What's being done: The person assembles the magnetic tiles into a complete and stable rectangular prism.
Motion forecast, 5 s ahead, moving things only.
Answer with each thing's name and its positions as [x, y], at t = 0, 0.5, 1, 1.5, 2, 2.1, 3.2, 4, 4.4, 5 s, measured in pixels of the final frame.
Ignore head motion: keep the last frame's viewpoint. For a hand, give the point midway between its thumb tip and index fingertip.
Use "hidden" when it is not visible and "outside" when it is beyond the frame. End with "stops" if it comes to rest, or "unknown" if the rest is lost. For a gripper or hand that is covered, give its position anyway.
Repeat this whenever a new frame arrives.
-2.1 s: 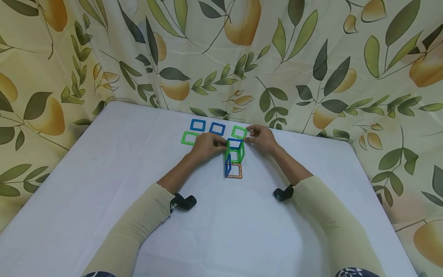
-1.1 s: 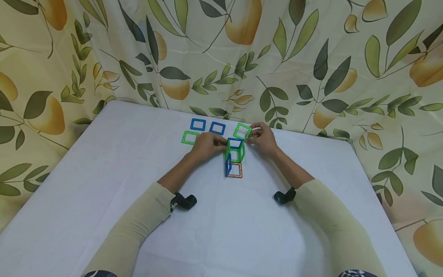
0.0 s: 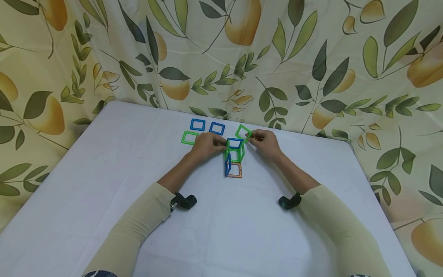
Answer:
green square magnetic tile: [244, 133] [245, 134] [248, 136] [249, 139] [250, 143] [250, 143] [250, 153] [251, 159] [250, 162] [248, 165]
right hand: [256, 138] [256, 139] [258, 142] [258, 145] [258, 149] [259, 150] [258, 160] [259, 166] [259, 170] [257, 174]

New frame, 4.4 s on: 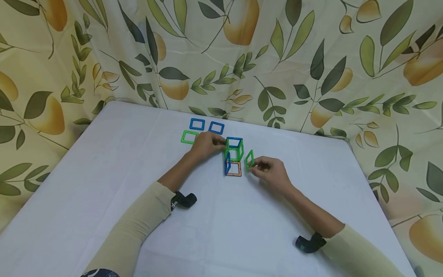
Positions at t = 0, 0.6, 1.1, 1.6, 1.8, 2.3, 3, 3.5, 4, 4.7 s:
green square magnetic tile: [249, 161] [247, 164] [245, 165] [244, 166] stops
right hand: [258, 168] [256, 172] [253, 174] [252, 174] [252, 174] [251, 174] [251, 173] [251, 173] [256, 165] [256, 149]

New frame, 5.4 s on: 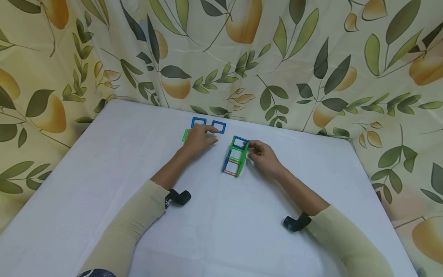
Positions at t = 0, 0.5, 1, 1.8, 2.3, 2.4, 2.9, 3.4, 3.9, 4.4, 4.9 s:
green square magnetic tile: [240, 166] [237, 166] [232, 164] [229, 160] stops
green square magnetic tile: [188, 135] [188, 135] [188, 135] [191, 136] [190, 137] [190, 137] [193, 138] [195, 135] [195, 141] stops
left hand: [226, 136] [213, 133] [205, 134] [199, 136] [199, 137] [199, 137] [202, 137] [204, 137] [204, 142] stops
right hand: [255, 149] [259, 153] [265, 159] stops

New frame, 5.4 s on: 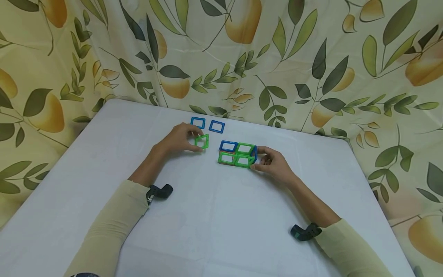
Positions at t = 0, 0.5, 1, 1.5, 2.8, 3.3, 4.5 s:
green square magnetic tile: [201, 141] [205, 140] [208, 143] [211, 144] [213, 146] stops
left hand: [210, 143] [211, 143] [217, 146] [219, 147] [223, 148] [223, 148] [213, 134]

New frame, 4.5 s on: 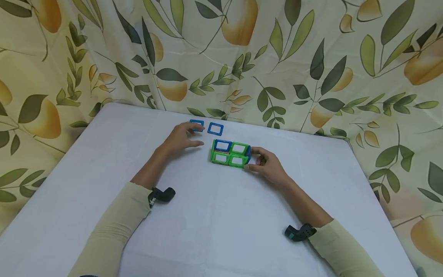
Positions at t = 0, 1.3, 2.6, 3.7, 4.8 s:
blue square magnetic tile: [197, 125] [196, 126] [197, 131] [197, 131] [208, 133]
left hand: [211, 136] [201, 126] [205, 130] [206, 132] [216, 132]

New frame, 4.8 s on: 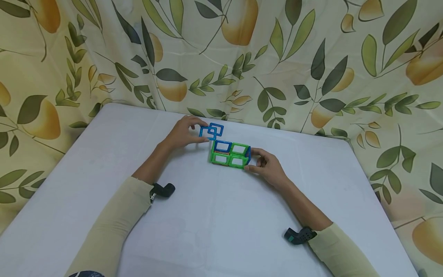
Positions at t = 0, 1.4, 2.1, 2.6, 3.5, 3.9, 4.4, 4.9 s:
blue square magnetic tile: [208, 133] [221, 143] [223, 146] stops
left hand: [216, 133] [230, 142] [232, 146] [232, 147] [232, 148] [232, 148] [232, 148] [230, 135]

